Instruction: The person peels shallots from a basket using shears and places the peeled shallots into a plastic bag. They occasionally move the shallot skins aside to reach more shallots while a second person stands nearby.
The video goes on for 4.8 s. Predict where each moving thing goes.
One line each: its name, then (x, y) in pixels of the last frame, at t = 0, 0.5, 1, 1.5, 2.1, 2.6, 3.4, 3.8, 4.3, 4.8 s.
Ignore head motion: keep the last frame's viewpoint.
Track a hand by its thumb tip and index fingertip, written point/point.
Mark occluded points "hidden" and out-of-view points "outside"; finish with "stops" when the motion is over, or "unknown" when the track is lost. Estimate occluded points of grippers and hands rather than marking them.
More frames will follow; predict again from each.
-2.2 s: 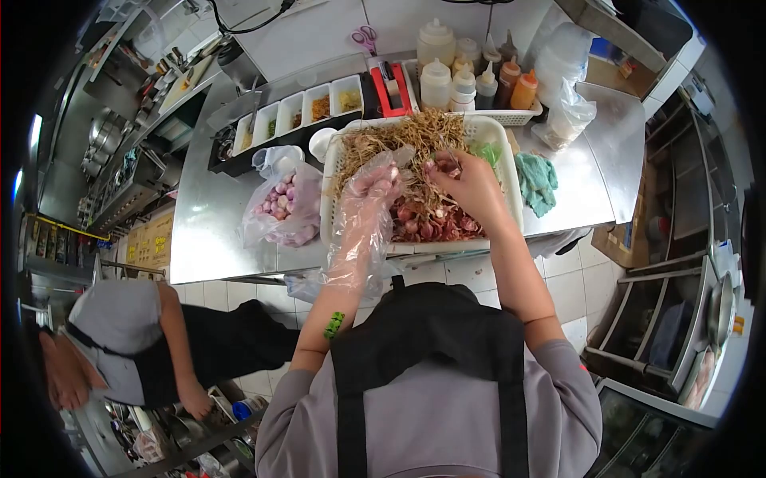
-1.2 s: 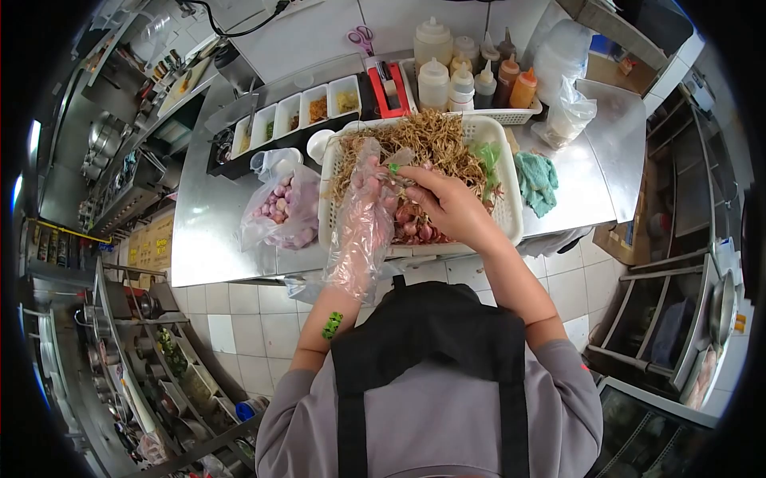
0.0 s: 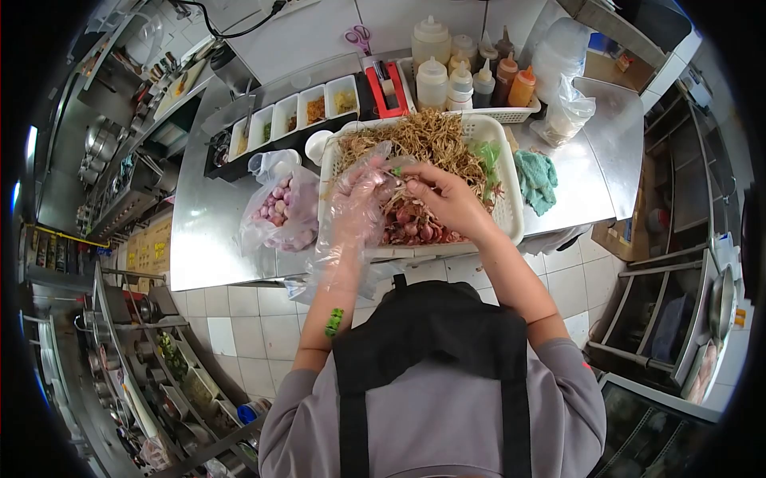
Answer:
small knife with dark handle: (407, 178) (406, 174) (397, 177) (457, 160) (483, 156) (503, 181) (404, 181) (402, 187) (406, 185) (410, 181)
small pink shallot: (379, 177) (378, 170) (376, 172) (283, 171) hidden hidden (337, 180) (382, 177) (385, 181) (378, 188)
left hand: (377, 179)/(376, 161) (375, 179)/(371, 159) (376, 179)/(373, 165) (282, 173)/(279, 162) (249, 198)/(255, 201) (263, 205)/(258, 203) (328, 186)/(333, 169) (387, 188)/(378, 165) (397, 190)/(388, 171) (381, 185)/(375, 171)
right hand: (410, 187)/(403, 177) (406, 187)/(401, 170) (406, 186)/(400, 171) (448, 172)/(455, 153) (497, 174)/(488, 163) (516, 188)/(506, 170) (422, 193)/(419, 175) (412, 203)/(408, 175) (413, 200)/(407, 179) (413, 196)/(408, 171)

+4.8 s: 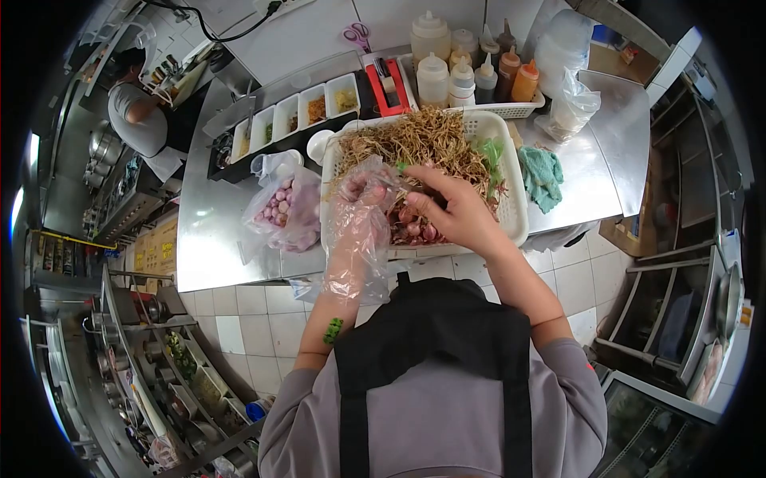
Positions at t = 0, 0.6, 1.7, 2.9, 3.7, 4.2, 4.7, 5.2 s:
small knife with dark handle: (409, 183) (396, 197) (416, 184) (506, 173) (479, 208) (456, 183) (463, 192) (443, 193)
bunch of shallots with dried stalks: (414, 143) (414, 143) (414, 143) (414, 143) (432, 157) (407, 157) stops
left hand: (380, 187)/(374, 173) (387, 198)/(377, 187) (376, 192)/(374, 173) (279, 213)/(274, 217) (411, 116)/(422, 100) (377, 117)/(375, 101) (432, 236)/(416, 223) (403, 223)/(398, 218)
right hand: (412, 198)/(407, 172) (406, 210)/(397, 188) (412, 200)/(406, 180) (495, 176)/(499, 170) (445, 192)/(447, 197) (451, 209)/(457, 195) (476, 208)/(472, 200) (458, 216)/(450, 189)

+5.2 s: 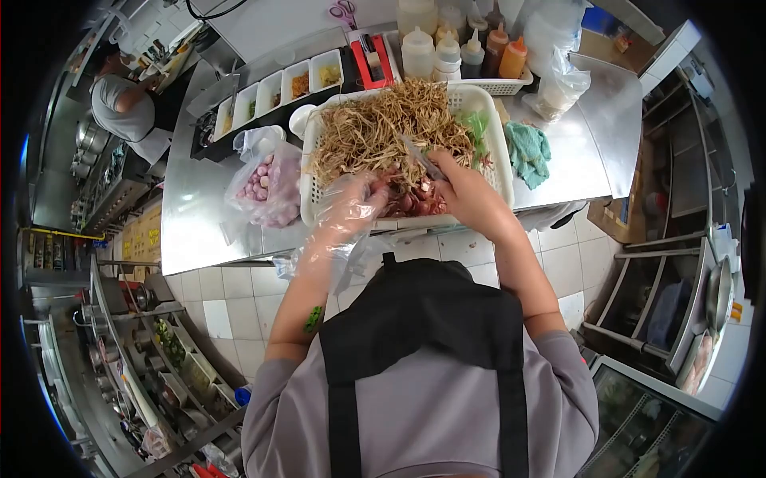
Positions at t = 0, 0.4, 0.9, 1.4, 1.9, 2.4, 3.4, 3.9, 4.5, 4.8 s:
small knife with dark handle: (425, 161) (396, 198) (421, 159) (456, 144) (389, 158) (378, 150) (382, 164) (376, 163) (369, 150) (383, 137)
reddish-purple shallot: (382, 183) (377, 187) (372, 152) (370, 150) (368, 157) (369, 161) (367, 154) (365, 156) (364, 161) (369, 153)
left hand: (384, 194)/(379, 189) (377, 186)/(373, 179) (362, 156)/(367, 143) (352, 154)/(363, 146) (356, 158)/(364, 150) (366, 161)/(371, 151) (369, 161)/(368, 138) (367, 160)/(371, 140) stops
right hand: (440, 184)/(431, 158) (406, 209)/(395, 191) (425, 173)/(411, 143) (462, 159)/(457, 140) (384, 171)/(379, 144) (386, 160)/(386, 146) (389, 174)/(385, 146) (383, 176)/(378, 153) (378, 162)/(387, 153) (390, 152)/(394, 150)

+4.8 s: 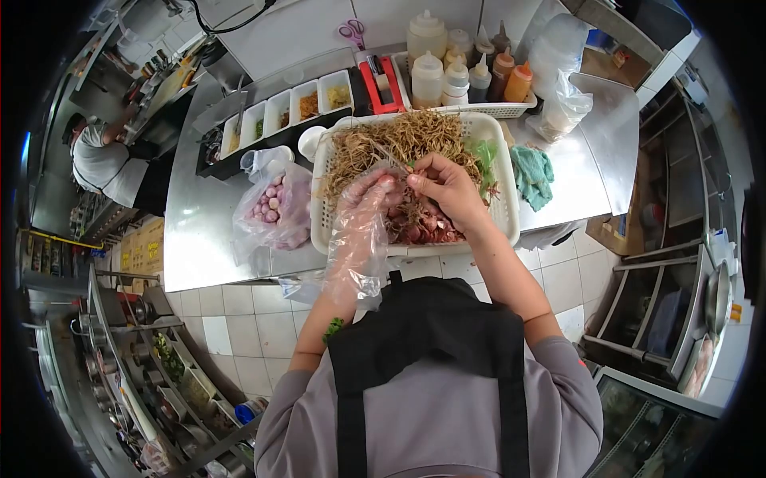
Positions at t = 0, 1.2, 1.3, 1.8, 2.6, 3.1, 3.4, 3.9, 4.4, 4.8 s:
small knife with dark handle: (400, 166) (398, 165) (404, 161) (399, 186) (396, 184) (413, 182) (402, 191) (409, 181) stops
left hand: (385, 184)/(384, 172) (372, 183)/(375, 172) (369, 183)/(372, 172) (388, 187)/(387, 176) (381, 187)/(380, 175) stops
right hand: (407, 181)/(411, 178) (407, 180)/(406, 169) (413, 175)/(411, 162) (398, 195)/(395, 171) (401, 197)/(398, 177) (415, 196)/(409, 170) (408, 209)/(397, 182) (410, 191)/(403, 173) (412, 201)/(404, 176) (410, 195)/(405, 177)

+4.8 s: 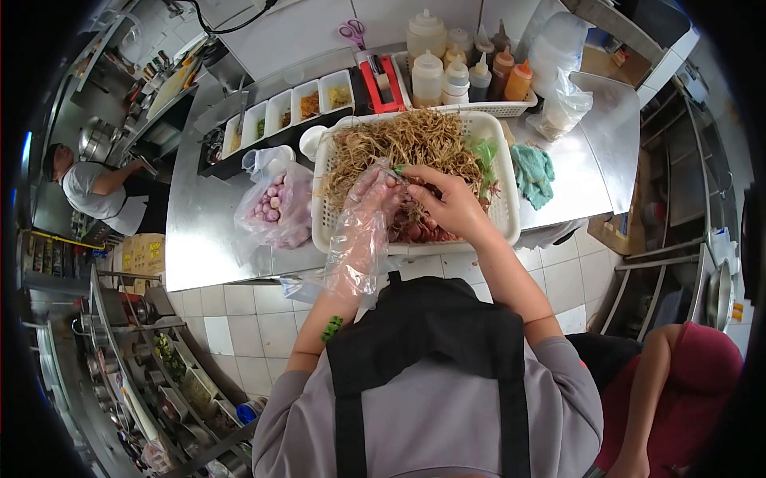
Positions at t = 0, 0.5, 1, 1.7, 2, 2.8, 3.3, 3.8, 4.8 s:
small knife with dark handle: (403, 180) (411, 176) (401, 185) (429, 167) (410, 186) (407, 172) (398, 185) (442, 157) (402, 189)
right hand: (411, 193)/(405, 175) (414, 189)/(410, 168) (404, 196)/(400, 178) (429, 178)/(432, 159) (404, 206)/(404, 174) (413, 185)/(411, 167) (407, 198)/(404, 171) (439, 168)/(439, 152) (415, 203)/(405, 178)

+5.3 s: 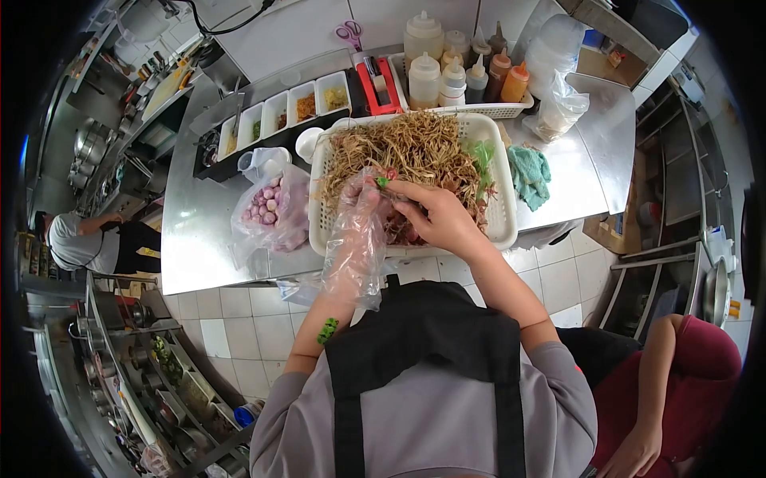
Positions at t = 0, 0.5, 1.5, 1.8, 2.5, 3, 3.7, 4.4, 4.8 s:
small knife with dark handle: (394, 195) (403, 186) (417, 176) (420, 185) (395, 189) (408, 180) (398, 191) (391, 189) (406, 181)
left hand: (372, 191)/(371, 176) (375, 187)/(374, 172) (393, 195)/(384, 174) (383, 186)/(377, 172) stops
right hand: (398, 210)/(388, 186) (409, 197)/(401, 175) (424, 186)/(417, 172) (427, 189)/(433, 174) (404, 202)/(396, 183) (415, 194)/(409, 174) (402, 203)/(395, 186) (401, 203)/(396, 185) (410, 188)/(402, 180)

